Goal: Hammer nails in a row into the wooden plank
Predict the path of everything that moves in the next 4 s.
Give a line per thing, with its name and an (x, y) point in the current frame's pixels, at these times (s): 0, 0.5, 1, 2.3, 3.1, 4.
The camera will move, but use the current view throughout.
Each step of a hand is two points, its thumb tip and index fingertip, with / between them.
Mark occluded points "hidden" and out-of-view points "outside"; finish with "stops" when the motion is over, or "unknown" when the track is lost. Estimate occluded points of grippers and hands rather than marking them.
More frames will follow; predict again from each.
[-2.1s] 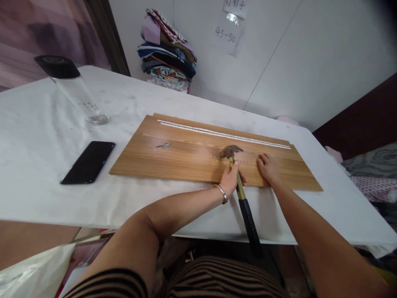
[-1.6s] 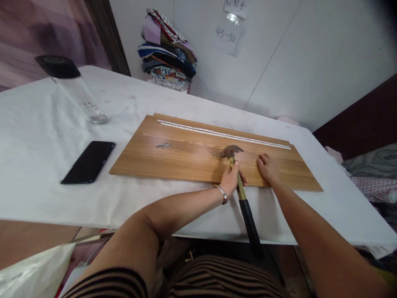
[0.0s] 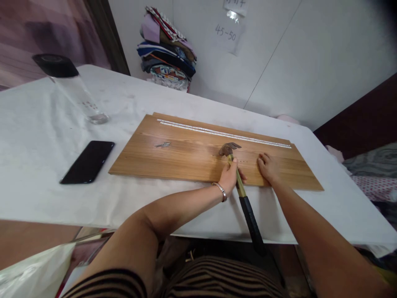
claw hammer with yellow and black handle: (243, 195) (242, 197) (242, 198) (241, 197) (240, 198) (263, 191)
left hand: (238, 154)/(238, 168) (239, 156)/(239, 169) (240, 157)/(239, 168) (239, 156)/(238, 169) (242, 157)/(244, 166) (205, 150)/(207, 149)
right hand: (259, 159)/(257, 155) (259, 158)/(257, 155) (259, 159)/(257, 155) (257, 159)/(255, 155) (245, 188)/(242, 176) (247, 162)/(240, 165)

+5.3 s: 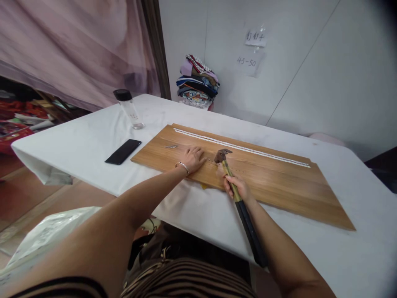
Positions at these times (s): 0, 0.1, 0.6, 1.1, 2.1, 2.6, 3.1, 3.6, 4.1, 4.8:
claw hammer with yellow and black handle: (238, 200) (238, 200) (238, 198) (238, 197) (238, 197) (243, 190) (240, 198) stops
right hand: (224, 177)/(223, 178) (224, 177)/(223, 178) (225, 175)/(223, 177) (224, 175)/(222, 176) (225, 175)/(220, 172) (224, 168)/(223, 167) (224, 176)/(222, 175) (227, 172)/(224, 171) stops

